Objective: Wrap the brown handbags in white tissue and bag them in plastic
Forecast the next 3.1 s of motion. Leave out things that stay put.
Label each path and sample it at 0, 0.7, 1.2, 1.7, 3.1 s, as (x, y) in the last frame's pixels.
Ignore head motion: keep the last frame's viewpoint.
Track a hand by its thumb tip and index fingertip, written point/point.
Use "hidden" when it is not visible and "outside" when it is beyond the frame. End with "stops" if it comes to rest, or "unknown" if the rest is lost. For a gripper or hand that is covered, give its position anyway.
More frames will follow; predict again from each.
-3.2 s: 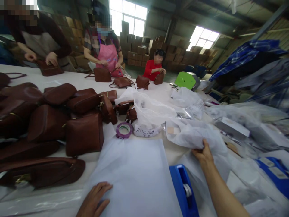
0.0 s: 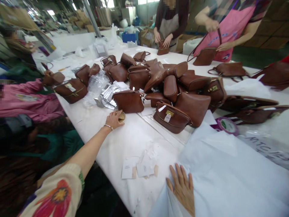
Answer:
white tissue sheets: (226, 181) (226, 181) (226, 181) (226, 181) (214, 172)
left hand: (123, 122)/(121, 110) (164, 175)/(162, 166) unknown

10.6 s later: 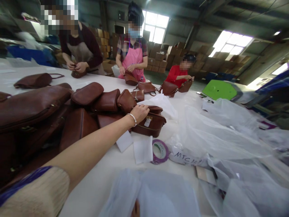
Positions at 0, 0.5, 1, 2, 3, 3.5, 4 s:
small white foam pad: (143, 149) (143, 149) (143, 149) (151, 150) (97, 186) outside outside
purple tape roll: (159, 151) (159, 151) (159, 151) hidden (116, 168) (112, 169) (112, 169)
left hand: (146, 112)/(147, 112) outside outside outside/(119, 192) outside outside unknown

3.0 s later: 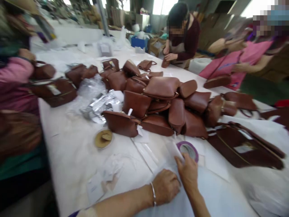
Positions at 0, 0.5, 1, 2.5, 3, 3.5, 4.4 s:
white tissue sheets: (205, 196) (205, 196) (205, 196) outside outside stops
small white foam pad: (175, 152) outside outside outside outside outside outside
left hand: (178, 192)/(175, 187) outside outside outside unknown
right hand: (175, 154)/(177, 154) outside outside outside outside outside outside

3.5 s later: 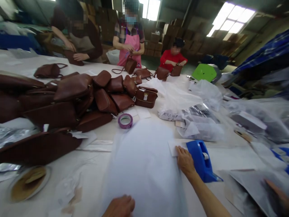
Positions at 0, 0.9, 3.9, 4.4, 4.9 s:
white tissue sheets: (144, 169) (144, 169) (140, 159) outside outside
small white foam pad: (177, 147) (139, 172) hidden (140, 183) (140, 183)
brown leather handbag: (38, 148) (38, 148) (29, 139) (131, 139) (151, 151)
left hand: (129, 207)/(134, 200) outside/(130, 208) (9, 144)/outside (110, 139)/(116, 133) (143, 154)/(142, 147)
right hand: (180, 155)/(176, 148) (144, 164)/(142, 163) (135, 170)/(130, 164) (140, 178)/(134, 164) (142, 169)/(142, 161)

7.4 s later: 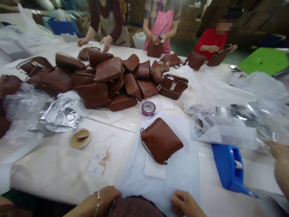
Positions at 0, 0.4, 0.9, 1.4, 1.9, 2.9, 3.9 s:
white tissue sheets: (160, 166) (162, 158) stops
brown leather handbag: (162, 140) (160, 133) (159, 131) (200, 131) (179, 134) hidden (164, 145)
left hand: (120, 204)/(119, 206) (150, 168)/(150, 157) (155, 173)/(160, 157) (156, 167)/(158, 152) (156, 160)/(158, 148) (157, 158)/(158, 148) (144, 143)/(149, 146)
right hand: (170, 195)/(174, 204) (174, 137)/(174, 137) (174, 131)/(177, 129) (192, 134)/(191, 129) (197, 141)/(193, 138) unknown

